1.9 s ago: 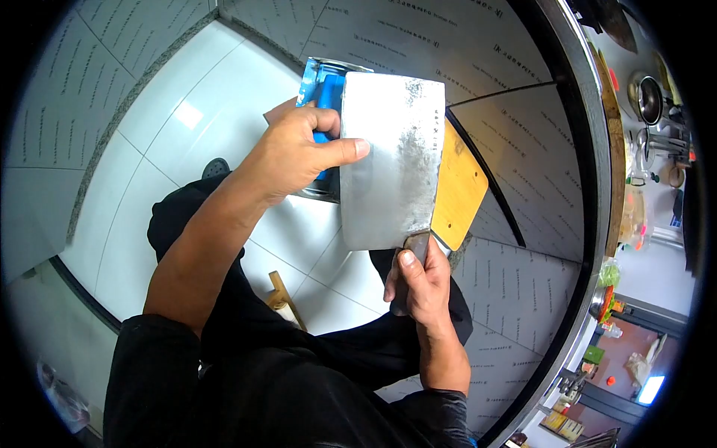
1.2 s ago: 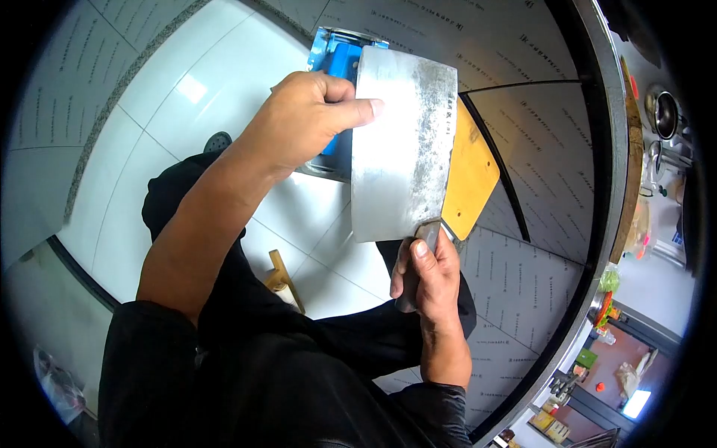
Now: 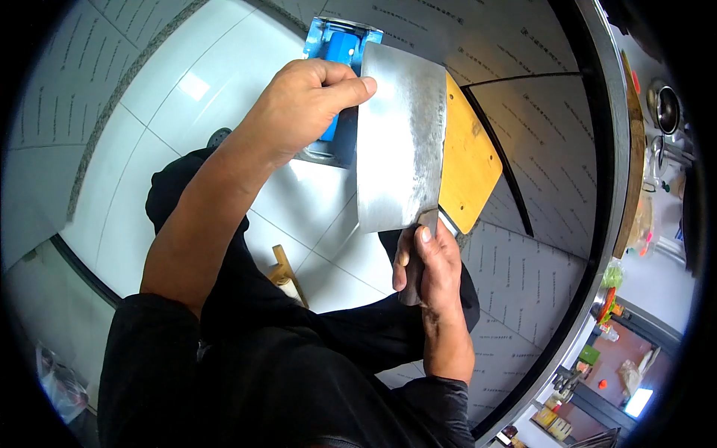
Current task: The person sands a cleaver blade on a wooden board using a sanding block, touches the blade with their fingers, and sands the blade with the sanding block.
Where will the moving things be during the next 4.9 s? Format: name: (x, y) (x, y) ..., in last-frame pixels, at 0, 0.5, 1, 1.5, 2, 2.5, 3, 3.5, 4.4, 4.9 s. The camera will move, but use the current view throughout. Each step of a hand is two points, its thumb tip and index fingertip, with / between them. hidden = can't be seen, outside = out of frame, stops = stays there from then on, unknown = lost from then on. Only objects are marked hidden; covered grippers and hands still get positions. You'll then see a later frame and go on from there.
steel cleaver with wooden handle: (401, 146) (405, 149) (435, 145) (440, 146) (428, 147) (423, 148) (425, 148) (427, 147) (440, 135) (413, 132)
blue hand sanding block: (335, 90) (334, 92) (336, 92) (372, 122) (356, 191) (357, 182) (360, 182) (360, 184) (334, 102) (331, 98)
left hand: (368, 86)/(358, 109) (369, 80)/(360, 100) (362, 79)/(359, 98) (402, 110)/(408, 129) (426, 144)/(419, 143) (420, 147)/(417, 140) (418, 144)/(417, 140) (420, 143)/(416, 143) (355, 81)/(332, 51) (352, 78)/(334, 63)
right hand: (424, 225)/(403, 225) (425, 224)/(405, 225) (446, 222)/(425, 221) (455, 230)/(416, 239) (420, 228)/(369, 270) (417, 224)/(363, 270) (422, 226)/(354, 266) (415, 221)/(358, 263) (419, 179)/(409, 183) (396, 161)/(387, 170)

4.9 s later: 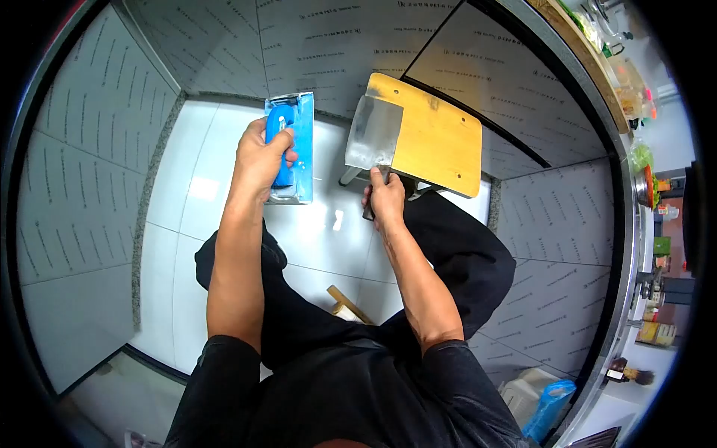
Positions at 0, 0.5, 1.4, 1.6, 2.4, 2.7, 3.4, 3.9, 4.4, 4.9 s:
steel cleaver with wooden handle: (374, 138) (374, 136) (382, 138) (384, 138) (378, 136) (377, 135) (352, 140) (391, 140) (398, 144) (393, 141)
blue hand sanding block: (288, 148) (299, 153) (348, 132) (355, 128) (319, 132) (301, 128) (302, 134) (293, 132) (343, 139) (368, 134)
left hand: (290, 127)/(279, 123) (307, 135)/(292, 126) (360, 113)/(347, 106) (365, 107)/(347, 102) (297, 116)/(320, 111) (275, 109)/(290, 112) (291, 117)/(294, 125) (263, 117)/(289, 107) (329, 150)/(343, 130) (360, 143)/(370, 146)
right hand: (374, 167)/(372, 178) (377, 161)/(368, 170) (375, 161)/(367, 177) (378, 161)/(369, 175) (377, 164)/(365, 172) (369, 172)/(371, 170) (349, 197)/(357, 186) (386, 184)/(384, 180) (389, 181)/(389, 181) (383, 176)/(382, 176)

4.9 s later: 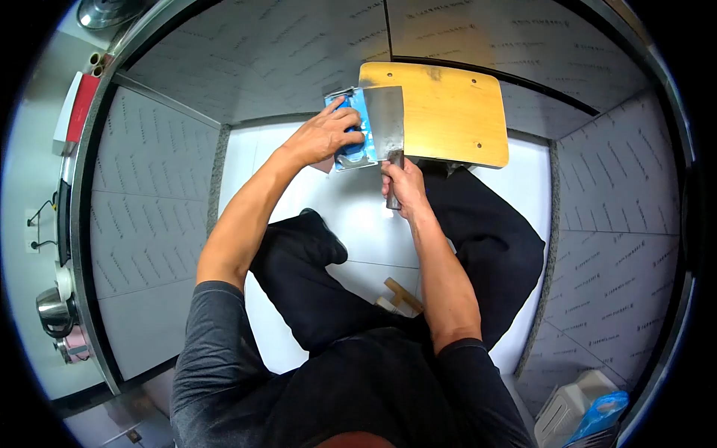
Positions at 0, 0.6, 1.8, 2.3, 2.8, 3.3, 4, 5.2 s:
blue hand sanding block: (352, 129) (358, 124) (360, 127) (357, 131) (356, 130) (358, 125) (358, 112) (357, 116)
left hand: (346, 139)/(358, 140) (365, 124)/(375, 102) (358, 109)/(345, 107) (359, 113)/(343, 113) (358, 111)/(344, 98) (361, 105)/(357, 92) (362, 91)/(359, 80) (360, 95)/(357, 84)
right hand: (384, 165)/(385, 165) (394, 153)/(386, 165) (387, 155)/(379, 168) stops

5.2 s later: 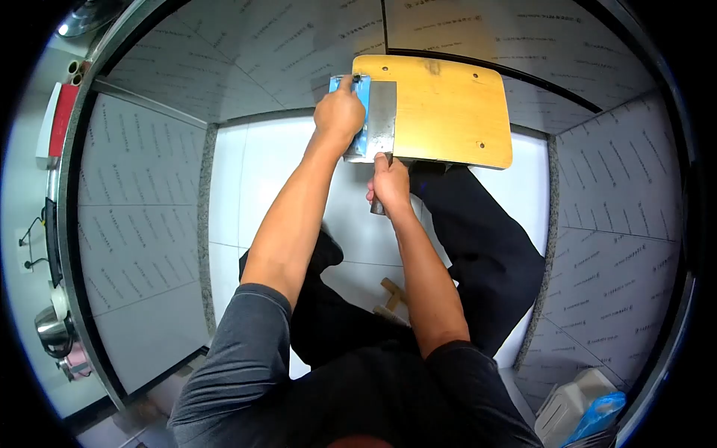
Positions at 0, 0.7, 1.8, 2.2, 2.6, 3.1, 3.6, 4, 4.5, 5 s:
blue hand sanding block: (350, 115) (350, 111) (349, 117) (347, 122) (350, 118) (352, 144) (352, 112) (349, 110) (348, 146) (347, 135)
left hand: (353, 92)/(349, 79) (354, 90)/(349, 77) (352, 93)/(346, 79) (350, 101)/(345, 88) (352, 100)/(347, 84) (357, 124)/(353, 108) (357, 86)/(353, 72) (353, 90)/(347, 77) (352, 127)/(347, 110) (351, 114)/(347, 99)

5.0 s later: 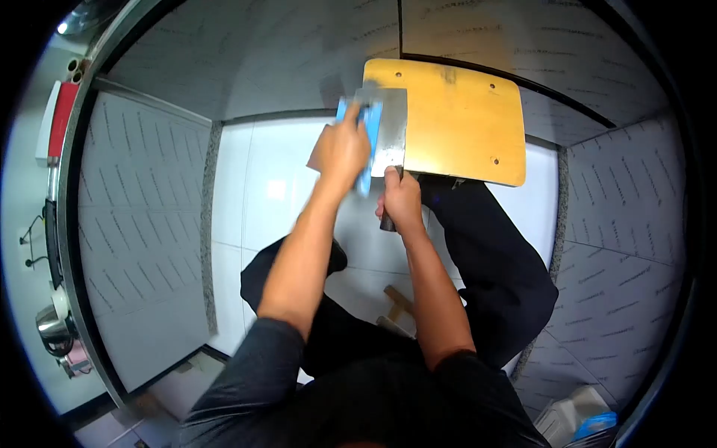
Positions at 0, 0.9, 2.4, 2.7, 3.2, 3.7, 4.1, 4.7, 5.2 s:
blue hand sanding block: (357, 146) (356, 127) (360, 127) (360, 118) (359, 139) (359, 167) (359, 160) (361, 125) (359, 164)
left hand: (362, 124)/(358, 107) (360, 106)/(355, 92) (365, 105)/(360, 89) (365, 96)/(359, 81) (365, 119)/(359, 105) (366, 139)/(361, 121) (363, 136)/(361, 117) (366, 103)/(360, 88) (365, 141)/(360, 120)

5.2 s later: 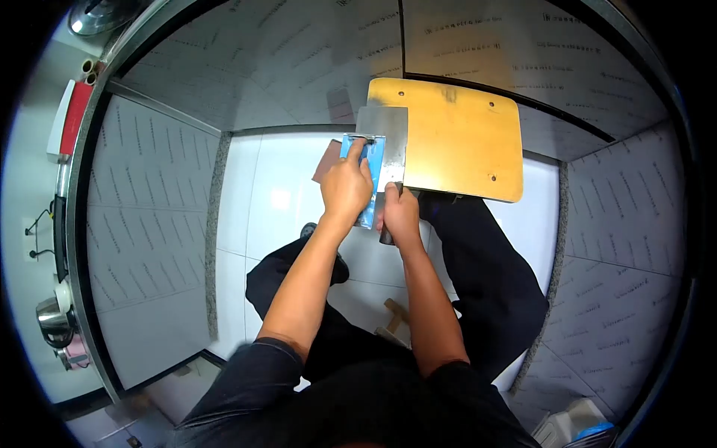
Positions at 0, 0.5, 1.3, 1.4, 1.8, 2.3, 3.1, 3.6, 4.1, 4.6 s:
blue hand sanding block: (361, 179) (362, 144) (363, 134) (360, 156) (363, 166) (363, 176) (365, 166) (363, 132) (361, 152) (363, 181)
left hand: (367, 158)/(363, 138) (364, 123)/(360, 107) (369, 114)/(365, 99) (365, 138)/(362, 123) (368, 147)/(365, 130) (370, 148)/(367, 131) (371, 145)/(368, 128) (368, 112)/(365, 95) (368, 131)/(363, 116) (368, 158)/(364, 137)

